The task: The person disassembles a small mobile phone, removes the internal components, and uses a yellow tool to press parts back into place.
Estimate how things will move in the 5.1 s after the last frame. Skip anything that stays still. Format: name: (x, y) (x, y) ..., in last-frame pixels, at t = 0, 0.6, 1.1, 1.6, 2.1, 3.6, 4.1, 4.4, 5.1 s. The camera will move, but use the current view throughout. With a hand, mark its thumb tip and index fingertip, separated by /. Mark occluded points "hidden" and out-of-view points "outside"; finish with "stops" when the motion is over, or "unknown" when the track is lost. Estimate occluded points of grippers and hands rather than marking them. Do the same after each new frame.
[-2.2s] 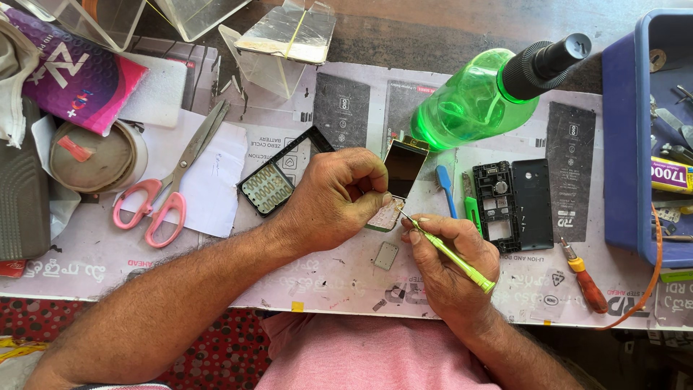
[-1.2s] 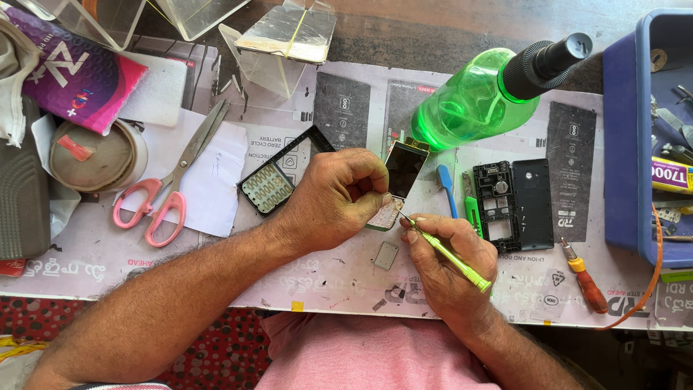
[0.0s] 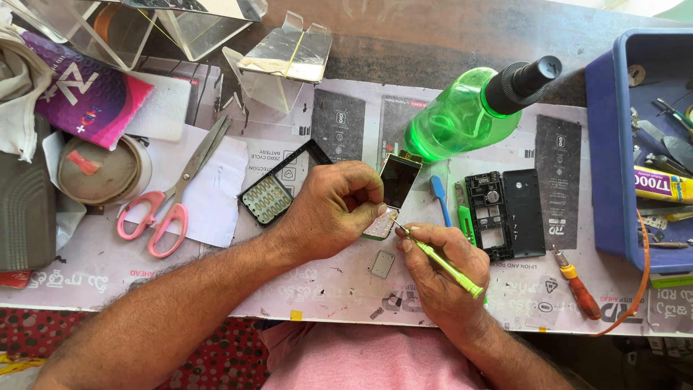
yellow-green precision screwdriver: (441, 263) (445, 276) (446, 278) (449, 262) (474, 256) (454, 259) stops
blue toothbrush: (442, 200) (442, 200) (442, 200) (454, 198) (504, 201) (499, 212) stops
green utility knife: (467, 225) (467, 225) (467, 225) (466, 219) (507, 225) (501, 243) stops
black phone inner frame: (488, 217) (488, 217) (488, 217) (488, 217) (531, 218) stops
black phone back cover: (524, 213) (524, 213) (524, 213) (524, 213) (550, 214) stops
right hand: (407, 242)/(415, 231) (413, 252)/(425, 243) (412, 254)/(424, 245) (419, 237)/(427, 230) (444, 229)/(453, 222) (420, 239)/(427, 228) stops

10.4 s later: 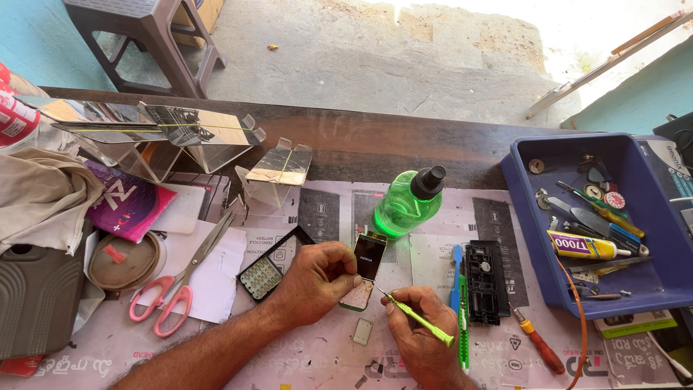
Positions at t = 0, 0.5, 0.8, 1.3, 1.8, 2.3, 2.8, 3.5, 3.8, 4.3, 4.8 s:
left hand: (359, 282)/(350, 279) (358, 281)/(347, 276) (357, 279)/(346, 275) (357, 278)/(347, 274) (357, 277)/(339, 272) (357, 278)/(337, 273) (358, 278)/(328, 276) (358, 280)/(325, 276) (357, 281)/(326, 278) (357, 282)/(331, 282) (357, 281)/(332, 281)

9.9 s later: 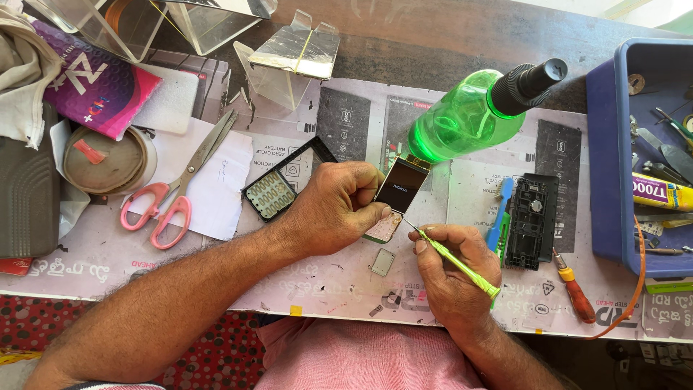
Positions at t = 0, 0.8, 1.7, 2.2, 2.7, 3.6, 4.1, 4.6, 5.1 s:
yellow-green precision screwdriver: (455, 260) (454, 258) (451, 259) (452, 255) (455, 250) (483, 234) (479, 229) stops
left hand: (386, 212)/(366, 207) (386, 212)/(364, 206) (387, 211)/(354, 204) (386, 211)/(350, 204) (386, 210)/(352, 207) (387, 221)/(353, 211) (390, 216)/(372, 207) (390, 213)/(369, 206) (389, 214)/(366, 208)
right hand: (422, 241)/(429, 233) (421, 240)/(429, 232) (420, 242)/(429, 232) (420, 239)/(428, 229) (424, 236)/(431, 227) (462, 217)/(453, 203) (457, 216)/(451, 198) stops

